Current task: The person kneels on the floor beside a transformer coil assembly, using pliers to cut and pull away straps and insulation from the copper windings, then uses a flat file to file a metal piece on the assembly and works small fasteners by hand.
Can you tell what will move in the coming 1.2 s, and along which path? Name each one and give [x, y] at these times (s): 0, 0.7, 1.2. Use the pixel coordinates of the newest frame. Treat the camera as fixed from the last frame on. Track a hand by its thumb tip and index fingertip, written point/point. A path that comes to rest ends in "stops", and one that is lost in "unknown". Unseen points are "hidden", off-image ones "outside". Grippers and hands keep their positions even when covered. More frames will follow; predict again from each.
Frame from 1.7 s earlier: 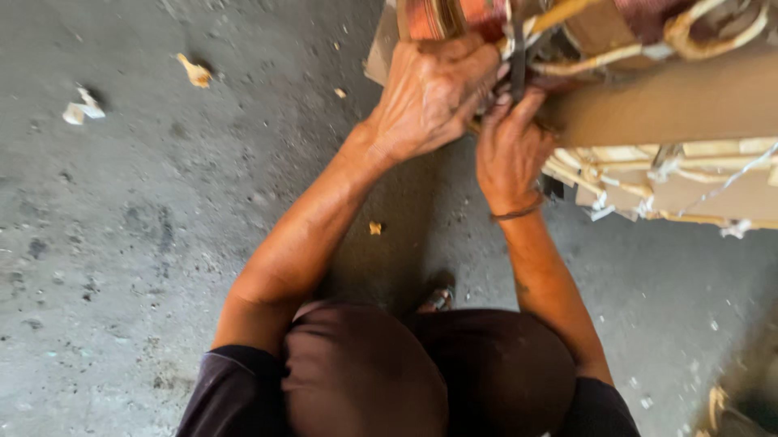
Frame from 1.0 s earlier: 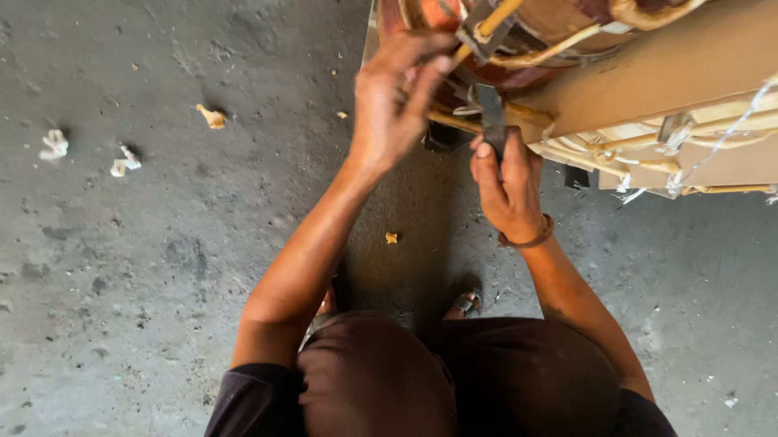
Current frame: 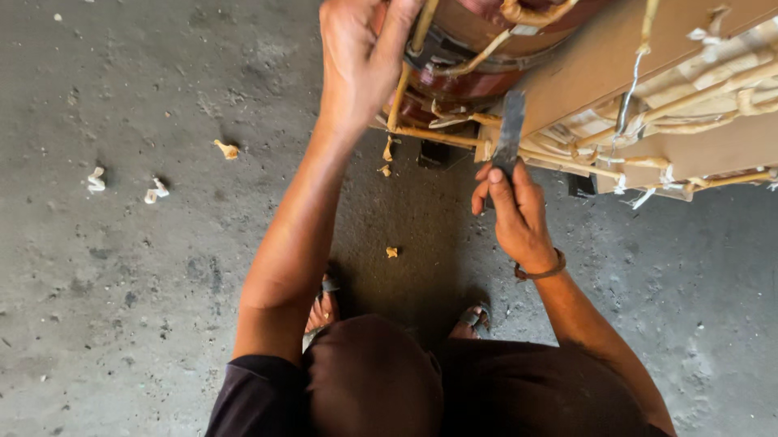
flat steel blade: [511, 131] [486, 136] [471, 141]
paper-wrapped lead wire: [400, 95] [430, 136] [430, 136]
left hand: outside/[405, 13] outside unknown
right hand: [493, 172]/[481, 180] [482, 176]/[470, 183] [472, 181]/[459, 189]

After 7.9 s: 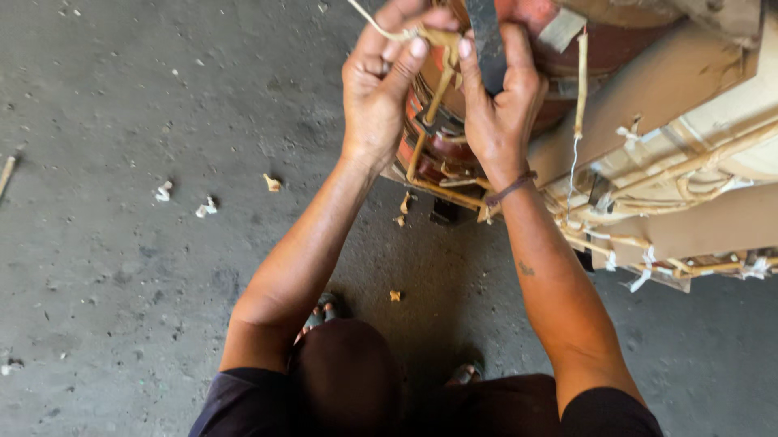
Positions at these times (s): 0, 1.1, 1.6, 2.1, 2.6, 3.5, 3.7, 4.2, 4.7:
flat steel blade: [486, 39] [452, 37] [452, 33] [426, 43] [359, 40] hidden hidden hidden hidden
short tan paper insulation piece: [438, 39] [422, 33] [372, 18] hidden hidden [431, 295] [427, 298] stops
left hand: [410, 56]/[409, 22] outside outside unknown
right hand: [465, 39]/[476, 37] [448, 51]/[466, 35] [452, 51]/[464, 30] [445, 66]/[454, 39] [385, 92]/[394, 60] unknown

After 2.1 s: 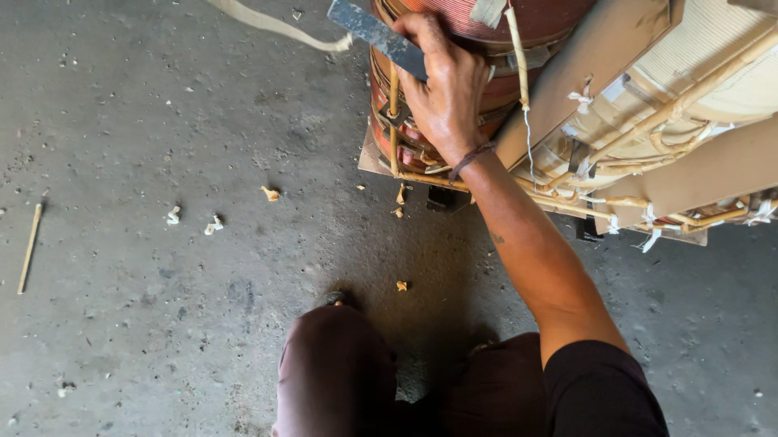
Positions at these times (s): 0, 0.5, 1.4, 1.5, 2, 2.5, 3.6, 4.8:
flat steel blade: [377, 36] [299, 48] hidden hidden hidden hidden hidden hidden
paper-wrapped lead wire: [394, 146] [402, 145] [402, 145] [402, 145] [403, 150] hidden [403, 162] [407, 165]
small rectangular plate with hole: [391, 118] [391, 118] [391, 118] [391, 118] [391, 118] hidden hidden [407, 124]
right hand: [401, 55]/[402, 28] [336, 92]/[339, 60] unknown

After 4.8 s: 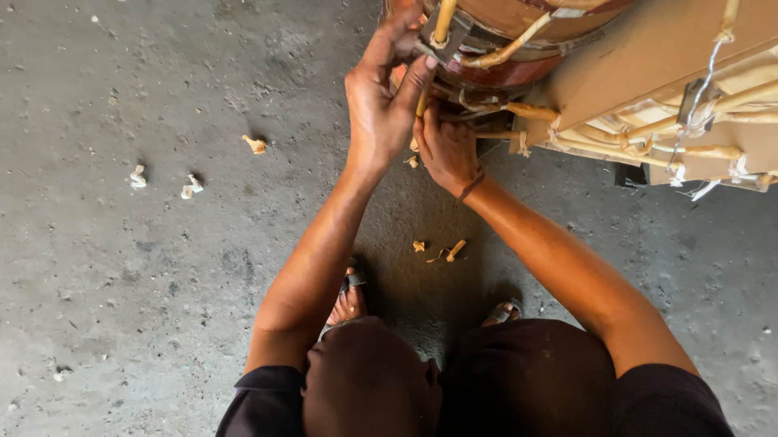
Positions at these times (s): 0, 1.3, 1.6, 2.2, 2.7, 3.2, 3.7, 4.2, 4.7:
paper-wrapped lead wire: [423, 100] [437, 94] [437, 94] [440, 88] [441, 93] [431, 121] [380, 115] [341, 182] [341, 220]
right hand: [413, 121]/[426, 95] [418, 132]/[431, 124] [420, 136]/[428, 136] [427, 114]/[441, 90] [429, 121]/[445, 99] [427, 140]/[437, 127] [402, 148]/[412, 124] [372, 183]/[383, 171] [372, 208]/[378, 190]

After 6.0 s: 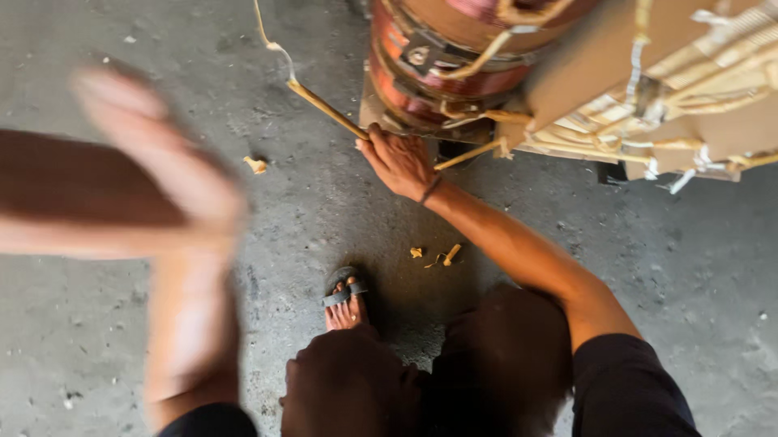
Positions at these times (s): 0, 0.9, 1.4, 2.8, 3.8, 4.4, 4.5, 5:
paper-wrapped lead wire: [328, 110] [335, 146] stops
small rectangular plate with hole: [422, 55] [415, 47] [432, 43] [455, 70] [459, 167] [495, 176] [504, 176] [487, 167]
left hand: [125, 55]/[82, 10] [393, 26]/[402, 73] [424, 48]/[436, 77] [434, 72]/[447, 90] [420, 87]/[399, 96] [439, 53]/[421, 57] [428, 70]/[413, 70] [468, 183]/[471, 173]
right hand: [362, 145]/[374, 141] [429, 52]/[413, 93] [450, 64]/[438, 93] [466, 90]/[448, 109] [464, 179]/[458, 206] [495, 197]/[479, 215] [502, 197]/[481, 211] [476, 196]/[470, 205]

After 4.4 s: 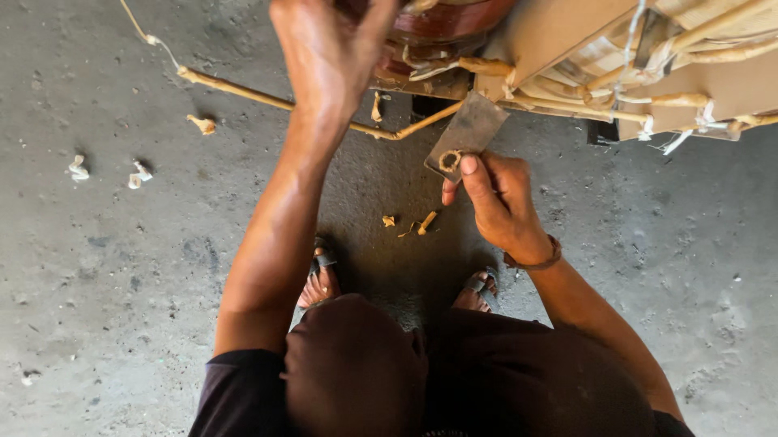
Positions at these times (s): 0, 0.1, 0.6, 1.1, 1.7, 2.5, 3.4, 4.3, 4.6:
small rectangular plate with hole: [466, 137] [474, 137] [455, 126] [441, 57] [554, 52] [582, 151] [527, 20] [526, 130] [520, 132]
left hand: outside outside [435, 144]/[439, 132] [431, 78]/[437, 66] [526, 77]/[546, 81] [547, 173]/[554, 161] [510, 15]/[509, 26] [515, 139]/[513, 143] [509, 138]/[504, 148]
right hand: [466, 162]/[449, 181] [474, 162]/[451, 177] [445, 160]/[439, 170] [530, 243]/[540, 221] [558, 225]/[578, 206] [538, 190]/[546, 153] [506, 190]/[503, 189] [530, 165]/[520, 162] [533, 163]/[517, 159]

